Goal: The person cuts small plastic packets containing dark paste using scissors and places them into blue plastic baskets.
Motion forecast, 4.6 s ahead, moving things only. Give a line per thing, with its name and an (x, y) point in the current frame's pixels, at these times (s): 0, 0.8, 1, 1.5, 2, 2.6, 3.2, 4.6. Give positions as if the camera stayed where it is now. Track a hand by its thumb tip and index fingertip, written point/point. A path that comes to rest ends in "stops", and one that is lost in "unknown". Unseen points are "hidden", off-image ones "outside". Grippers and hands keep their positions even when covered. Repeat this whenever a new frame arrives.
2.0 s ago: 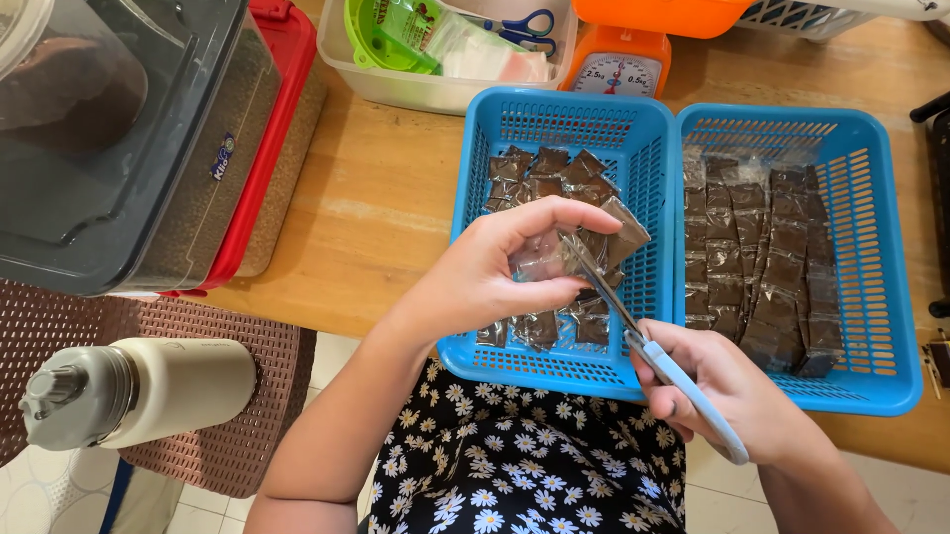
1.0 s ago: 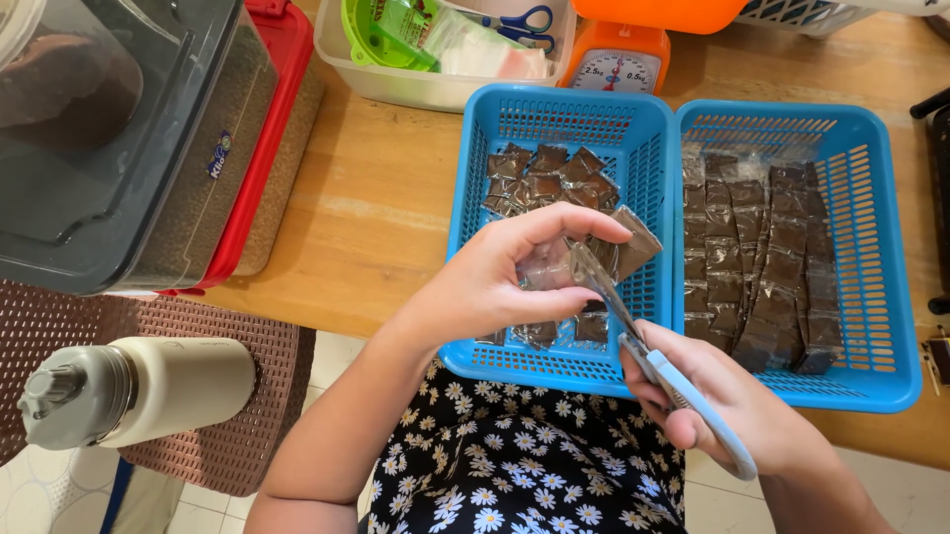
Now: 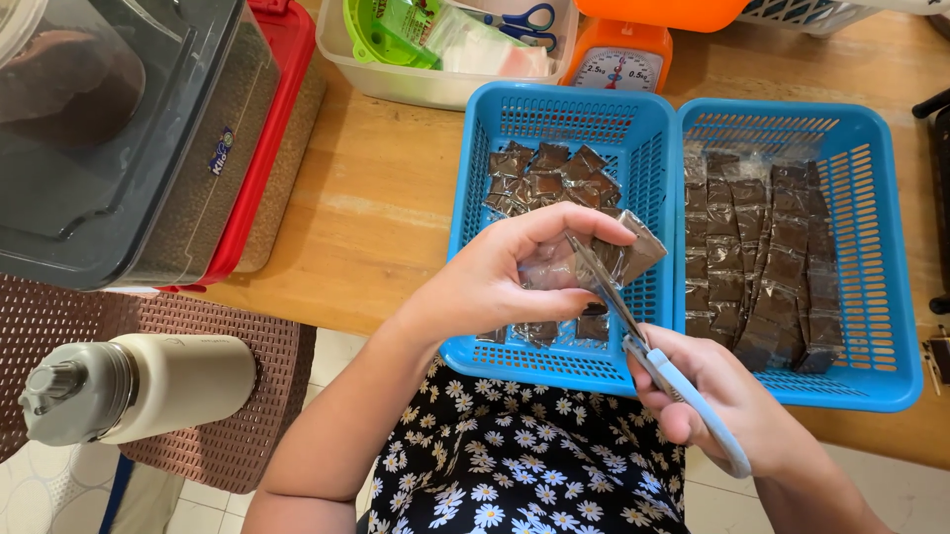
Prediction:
scissors with light blue handles: (649, 350) (647, 349) (644, 346) (639, 340) (702, 303) (661, 247) (850, 251) (851, 275)
blue plastic basket of single packets: (561, 239) (561, 239) (561, 239) (561, 239) (561, 239) (561, 236) (654, 216) (663, 250)
small dark paste packet: (616, 254) (630, 276) (631, 274) (644, 288) hidden hidden hidden hidden
pile of loose dark paste packets: (546, 199) (546, 199) (546, 199) (546, 199) (546, 199) (546, 199) (642, 228) (677, 257)
left hand: (594, 301)/(624, 247) (607, 320)/(638, 259) (606, 320)/(638, 261) (612, 334)/(650, 278) (566, 224)/(625, 198) (464, 230)/(450, 225) (509, 223)/(525, 203) (587, 246)/(594, 255)
right hand: (682, 421)/(652, 394) (682, 423)/(649, 389) (676, 416)/(647, 387) (669, 403)/(640, 382) (705, 371)/(680, 349) (657, 284)/(691, 275) (776, 288)/(806, 278) (780, 308)/(814, 305)

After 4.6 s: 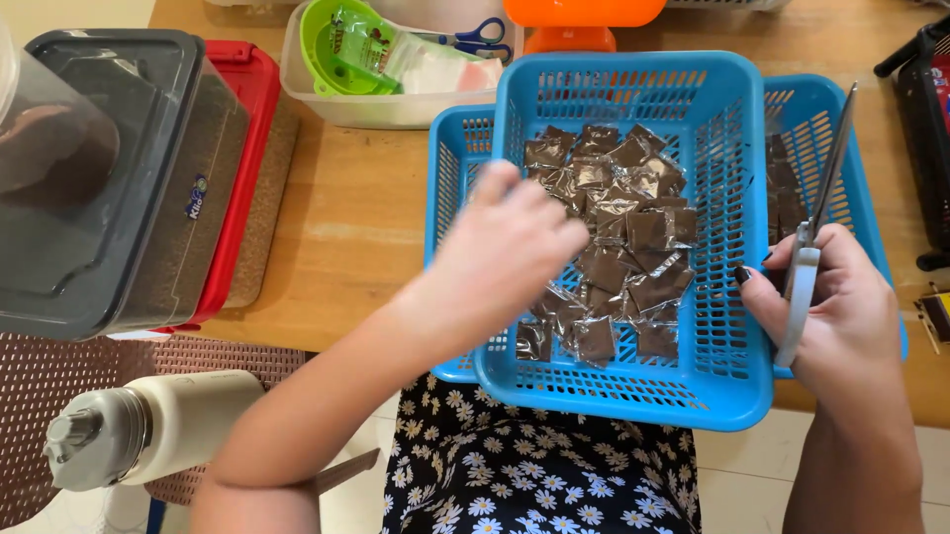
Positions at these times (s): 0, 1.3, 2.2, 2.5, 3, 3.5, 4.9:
scissors with light blue handles: (809, 240) (657, 221) (712, 251) (718, 254) (661, 235) (664, 215) (633, 345)
blue plastic basket of single packets: (626, 237) (532, 239) stops
small dark paste packet: hidden hidden hidden hidden (576, 247) (568, 259) (552, 244)
pile of loose dark paste packets: (609, 242) (512, 229) (534, 246) (508, 212) stops
left hand: (545, 242)/(552, 250) (429, 232)/(418, 180) (538, 154)/(540, 152) (510, 147)/(518, 140) (548, 252)/(560, 234) (538, 289)/(544, 254) (535, 298)/(550, 274)
right hand: (747, 281)/(778, 274) (632, 253)/(668, 242) (678, 282)/(705, 280) (685, 287)/(701, 281) (584, 282)/(622, 267) (596, 252)/(625, 238) (657, 405)/(645, 385)

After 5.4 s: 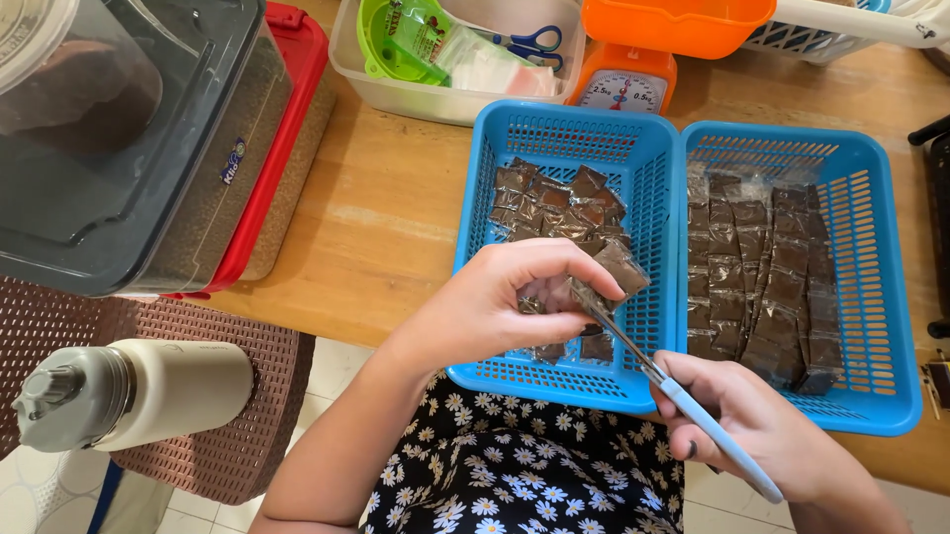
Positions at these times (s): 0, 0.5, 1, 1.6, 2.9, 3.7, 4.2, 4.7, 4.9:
scissors with light blue handles: (661, 380) (659, 384) (660, 388) (662, 394) (643, 380) (717, 316) (755, 306) (753, 307) (768, 307)
small dark paste packet: (617, 273) (629, 289) (633, 296) (637, 298) (642, 313) hidden hidden hidden hidden
pile of loose dark paste packets: (558, 225) (558, 225) (558, 225) (558, 225) (558, 225) (558, 225) (565, 262) (557, 273) (565, 261)
left hand: (589, 324)/(613, 302) (602, 338)/(628, 316) (604, 349)/(631, 319) (597, 342)/(624, 306) (606, 352)/(632, 314) (552, 247)/(606, 216) (555, 193)/(546, 185) (590, 278)/(601, 221) (545, 299)/(556, 291)
right hand: (653, 435)/(674, 423) (696, 455)/(666, 423) (677, 461)/(666, 428) (692, 481)/(673, 430) (688, 449)/(647, 415) (733, 386)/(697, 359) (751, 355)/(719, 333) (742, 351)/(718, 334) (757, 354)/(735, 335)

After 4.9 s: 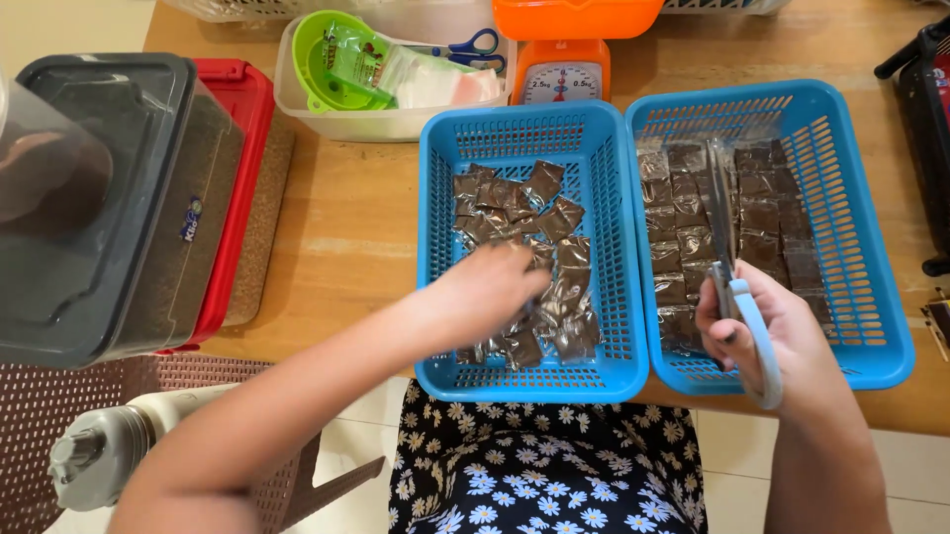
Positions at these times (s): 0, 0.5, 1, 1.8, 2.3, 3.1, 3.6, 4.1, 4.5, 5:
scissors with light blue handles: (729, 277) (723, 286) (723, 287) (717, 285) (730, 285) (702, 282) (660, 219) (646, 190) (645, 181) (652, 194)
small dark paste packet: hidden hidden hidden hidden hidden hidden (581, 253) (579, 249) (578, 247) (559, 234)
pile of loose dark paste packets: (531, 260) (530, 270) (529, 267) (525, 263) (524, 265) (523, 264) (495, 323) stops
left hand: (519, 300)/(530, 290) (489, 290)/(547, 234) (479, 292)/(492, 270) (481, 271)/(458, 227) (529, 192)/(525, 173) (476, 206)/(477, 205) (537, 243)/(534, 247) (543, 261)/(561, 232) (545, 264)/(563, 222) (544, 275)/(554, 249)
right hand: (719, 328)/(706, 309) (713, 335)/(700, 314) (709, 332)/(700, 321) (703, 333)/(693, 318) (713, 332)/(705, 315) (685, 330)/(682, 316) (587, 272)/(621, 247) (581, 252)/(605, 232) (587, 230)/(609, 221) (605, 234)/(623, 238)

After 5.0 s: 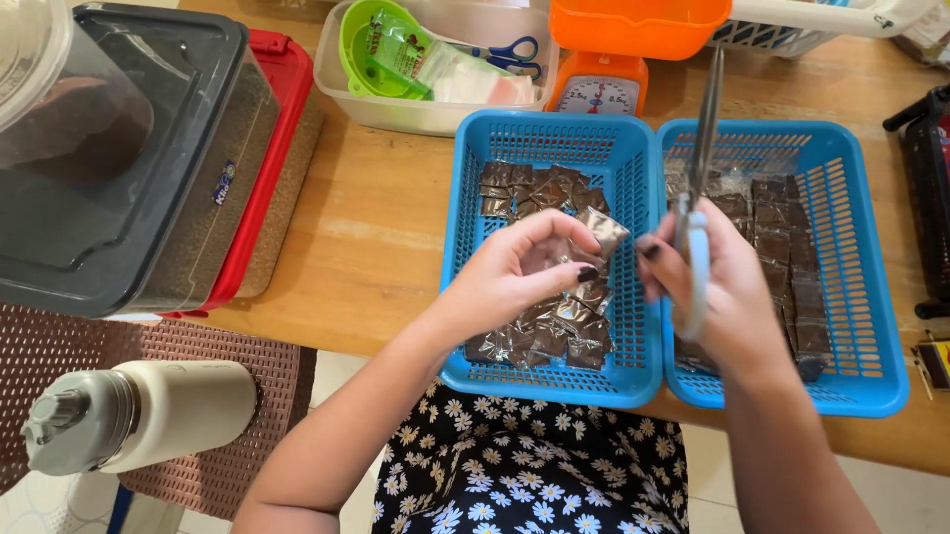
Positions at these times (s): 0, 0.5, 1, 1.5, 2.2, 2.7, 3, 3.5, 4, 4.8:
scissors with light blue handles: (692, 208) (658, 340) (643, 331) (638, 331) (635, 332) (633, 334) (636, 340) (633, 340) (627, 336) (618, 320)
small dark paste packet: (598, 236) (580, 203) (590, 229) (597, 239) (595, 237) (601, 247) (601, 247) (607, 256) (615, 266) (625, 284)
left hand: (578, 274)/(592, 250) (560, 251)/(578, 218) (573, 273)/(589, 246) (575, 287)/(593, 252) (572, 281)/(590, 250) (579, 292)/(595, 259) (574, 292)/(595, 257) (577, 301)/(598, 262) (583, 308)/(605, 265) (599, 322)/(624, 275)
right hand: (641, 242)/(657, 248) (677, 397)/(652, 384) (657, 381)/(646, 372) (653, 384)/(641, 376) (656, 381)/(643, 379) (659, 389)/(632, 379) (653, 391)/(642, 387) (656, 392)/(638, 387) (652, 386)/(630, 380) (633, 369)/(614, 367)

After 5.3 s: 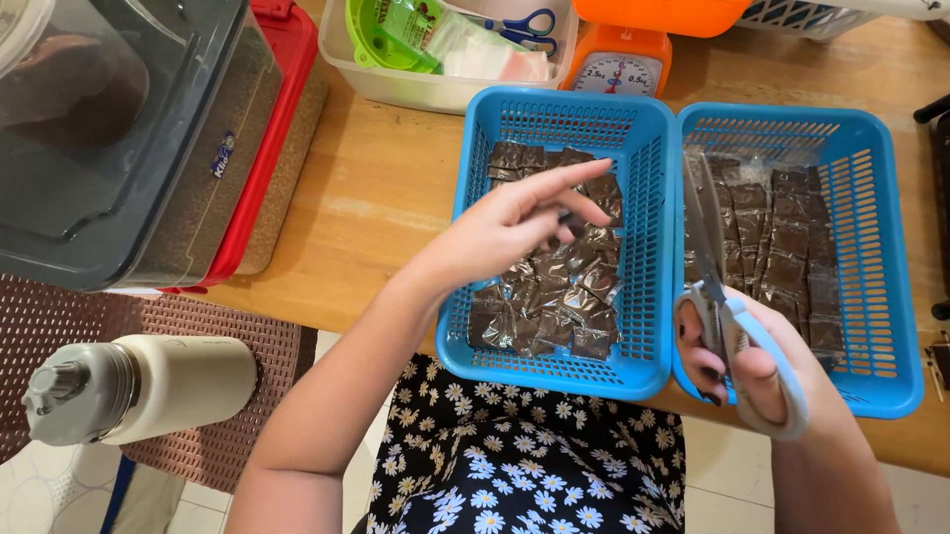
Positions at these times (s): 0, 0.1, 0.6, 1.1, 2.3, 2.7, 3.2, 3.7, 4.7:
scissors with light blue handles: (718, 297) (732, 300) (765, 299) (752, 310) (766, 304) (754, 300) (705, 281) (700, 269) (770, 258)
blue plastic basket of single packets: (561, 240) (561, 240) (561, 240) (561, 240) (561, 240) (561, 240) (561, 240) (576, 225) (593, 241)
pile of loose dark paste packets: (548, 264) (548, 264) (555, 252) (552, 254) (556, 249) (554, 239) (557, 235) (563, 217) (577, 233)
left hand: (552, 217)/(606, 165) (532, 205)/(593, 169) (514, 291)/(519, 250) (542, 191)/(552, 190) (536, 223)/(549, 219) (589, 356)/(611, 305) (501, 196)/(494, 180) (479, 216)/(443, 222) (441, 172)/(473, 148)
right hand: (760, 366)/(689, 338) (772, 370)/(702, 342) (784, 365)/(720, 331) (762, 377)/(713, 340) (764, 362)/(729, 332) (749, 363)/(716, 329) (661, 315)/(716, 316) (671, 291)/(702, 282) (705, 293)/(736, 277)

